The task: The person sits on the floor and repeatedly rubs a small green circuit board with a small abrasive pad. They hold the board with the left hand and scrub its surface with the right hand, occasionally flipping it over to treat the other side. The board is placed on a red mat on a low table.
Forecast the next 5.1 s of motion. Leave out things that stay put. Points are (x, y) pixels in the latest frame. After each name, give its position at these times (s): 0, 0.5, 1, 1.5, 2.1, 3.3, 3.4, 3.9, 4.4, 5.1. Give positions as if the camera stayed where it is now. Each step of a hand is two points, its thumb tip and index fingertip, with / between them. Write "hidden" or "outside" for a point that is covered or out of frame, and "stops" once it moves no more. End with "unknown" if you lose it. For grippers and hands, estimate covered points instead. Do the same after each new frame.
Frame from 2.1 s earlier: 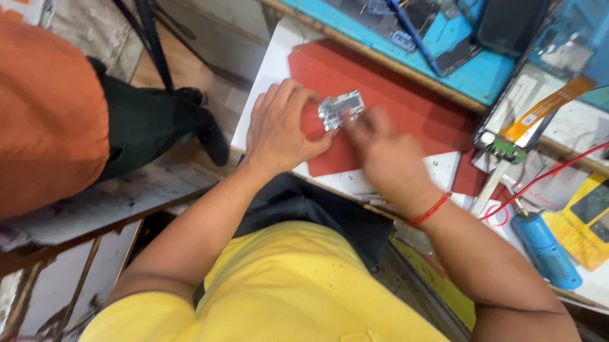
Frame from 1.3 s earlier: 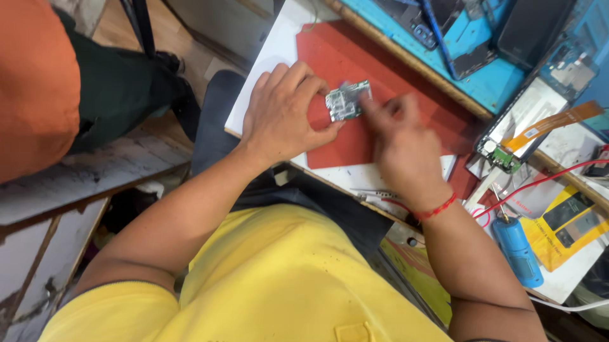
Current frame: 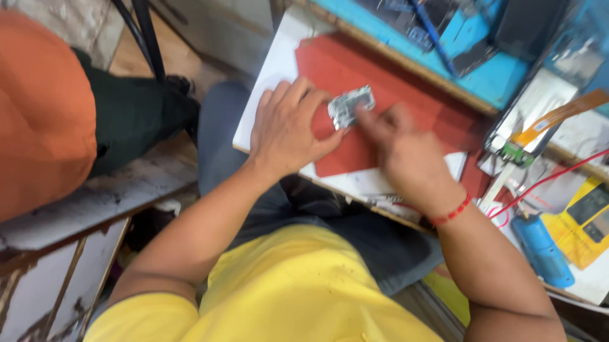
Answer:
small green circuit board: (350, 106) (346, 96) (343, 94) (343, 99) (345, 106) (347, 103) (347, 107) (343, 109) (348, 98) (351, 92)
small gray scrubbing brush: (350, 106) (358, 94) (325, 103) (354, 104) (364, 95) (349, 101) (368, 93) (348, 109) (366, 88) (349, 89)
left hand: (340, 133)/(327, 101) (335, 124)/(323, 94) (329, 123)/(321, 86) (332, 127)/(325, 95) (333, 131)/(326, 100) (337, 132)/(329, 96) (336, 135)/(328, 97) (333, 135)/(320, 106) (334, 128)/(327, 93) (337, 121)/(332, 78)
right hand: (385, 144)/(359, 111) (377, 141)/(365, 101) (355, 148)/(334, 109) (377, 152)/(365, 111) (386, 144)/(374, 98) (377, 148)/(361, 110) (387, 143)/(376, 99) (374, 155)/(356, 116) (371, 146)/(364, 107) (384, 138)/(366, 85)

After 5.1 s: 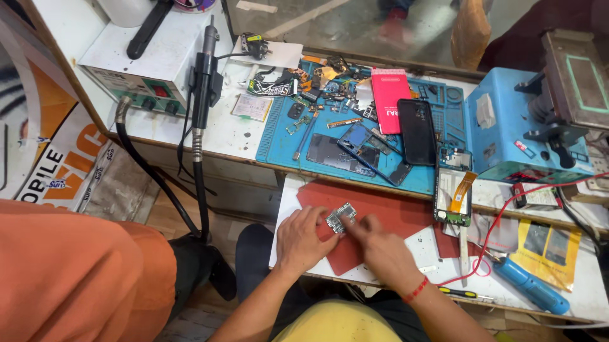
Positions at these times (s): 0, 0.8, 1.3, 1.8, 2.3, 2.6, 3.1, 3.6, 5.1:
small gray scrubbing brush: (339, 216) (339, 223) (339, 234) (335, 223) (345, 216) (337, 223) (340, 220) (344, 211) (342, 220)
right hand: (372, 239)/(348, 211) (366, 244)/(345, 222) (366, 254)/(344, 231) (367, 243)/(345, 220) (364, 245)/(347, 222) (365, 249)/(346, 224) (366, 242)/(348, 218) (367, 241)/(348, 218) (364, 245)/(349, 222)

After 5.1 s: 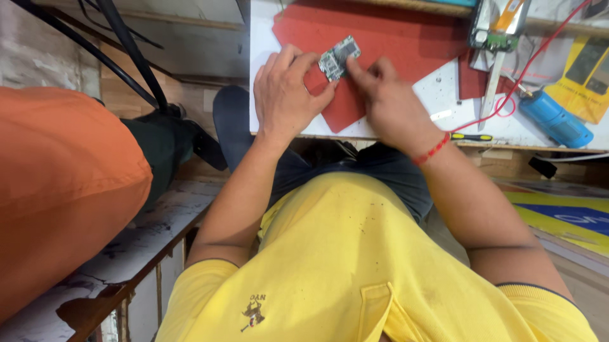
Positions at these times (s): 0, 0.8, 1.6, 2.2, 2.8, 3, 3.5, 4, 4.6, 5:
small green circuit board: (339, 58) (338, 58) (336, 66) (338, 75) (343, 69) (343, 68) (343, 68) (341, 71) (341, 70) (336, 68)
small gray scrubbing brush: (341, 56) (333, 65) (328, 73) (351, 52) (342, 76) (335, 79) (349, 61) (354, 52) (348, 59) (336, 68)
left hand: (333, 84)/(319, 62) (329, 84)/(315, 55) (331, 89)/(317, 60) (333, 99)/(322, 68) (337, 94)/(323, 68) (336, 94)/(325, 65) (339, 92)/(325, 68) (337, 93)/(324, 67) (339, 92)/(324, 69) (367, 118)/(366, 96)
right hand: (372, 91)/(351, 58) (369, 94)/(340, 62) (373, 97)/(344, 68) (381, 96)/(364, 57) (377, 109)/(351, 74) (373, 107)/(348, 75) (378, 101)/(357, 67) (381, 91)/(364, 58) (382, 91)/(358, 64) (364, 97)/(346, 64)

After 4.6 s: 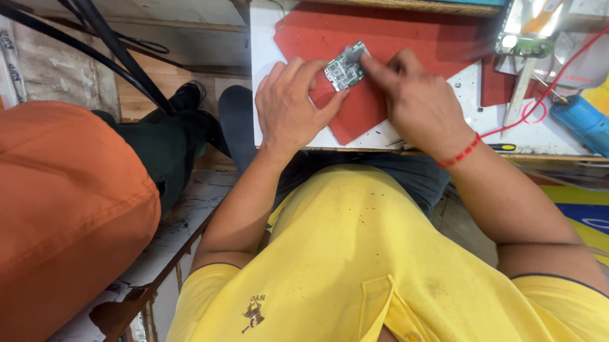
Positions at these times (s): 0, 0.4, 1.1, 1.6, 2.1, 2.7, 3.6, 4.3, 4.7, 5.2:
small gray scrubbing brush: (354, 55) (340, 66) (354, 43) (351, 49) (347, 44) (355, 39) (359, 43) (354, 49) (342, 52) (354, 42)
left hand: (343, 93)/(327, 68) (371, 129)/(370, 106) outside outside (380, 219)/(373, 209) (343, 91)/(323, 62) (341, 93)/(320, 63) stops
right hand: (391, 90)/(365, 60) (371, 97)/(352, 61) (376, 85)/(354, 53) (378, 86)/(357, 57) (375, 89)/(355, 51) (387, 83)/(360, 48) (387, 88)/(367, 54) (384, 92)/(357, 65) (379, 84)/(349, 59) (389, 84)/(360, 54)

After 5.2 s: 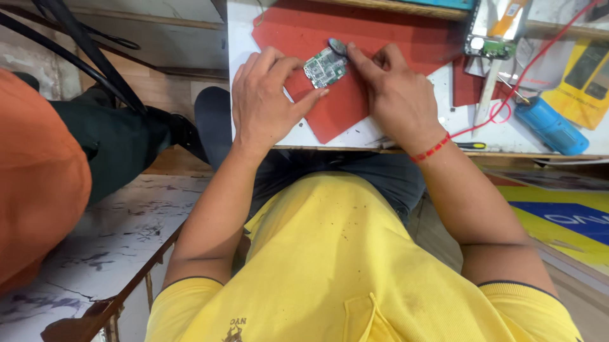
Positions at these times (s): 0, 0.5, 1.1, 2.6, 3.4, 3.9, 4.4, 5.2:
small green circuit board: (325, 66) (324, 71) (311, 56) (322, 71) stops
small gray scrubbing brush: (339, 47) (329, 46) (316, 81) (313, 84) (318, 59) (323, 60) (326, 53) (321, 76)
left hand: (323, 96)/(302, 68) (321, 97)/(301, 68) (315, 95)/(295, 45) (318, 99)/(301, 76) stops
right hand: (372, 88)/(345, 58) (360, 87)/(337, 53) (357, 114)/(331, 76) (359, 109)/(329, 77) (356, 98)/(330, 67) (357, 95)/(335, 66) (362, 95)/(335, 64) (358, 101)/(336, 73)

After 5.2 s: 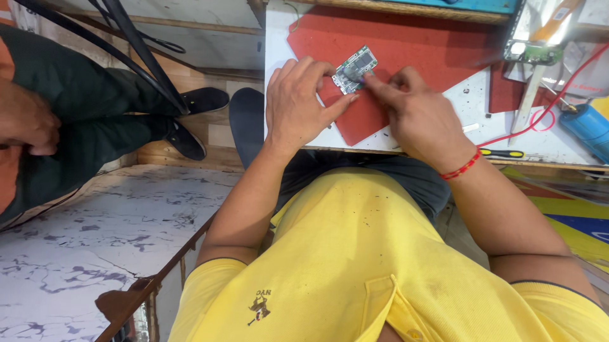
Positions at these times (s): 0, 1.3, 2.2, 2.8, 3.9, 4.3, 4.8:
small green circuit board: (354, 70) (340, 71) (339, 71) (344, 64) stops
small gray scrubbing brush: (354, 75) (355, 67) (356, 60) (339, 72) (280, 160) (353, 40) (344, 53)
left hand: (353, 99)/(333, 78) (343, 99)/(321, 70) (342, 101)/(316, 75) (341, 91)/(318, 64) (348, 89)/(324, 66) (344, 89)/(323, 69) (348, 90)/(323, 71)
right hand: (390, 101)/(369, 73) (380, 105)/(363, 69) (387, 91)/(365, 54) (379, 97)/(351, 67) (344, 161)/(298, 148) (387, 88)/(358, 57) (387, 83)/(360, 49)

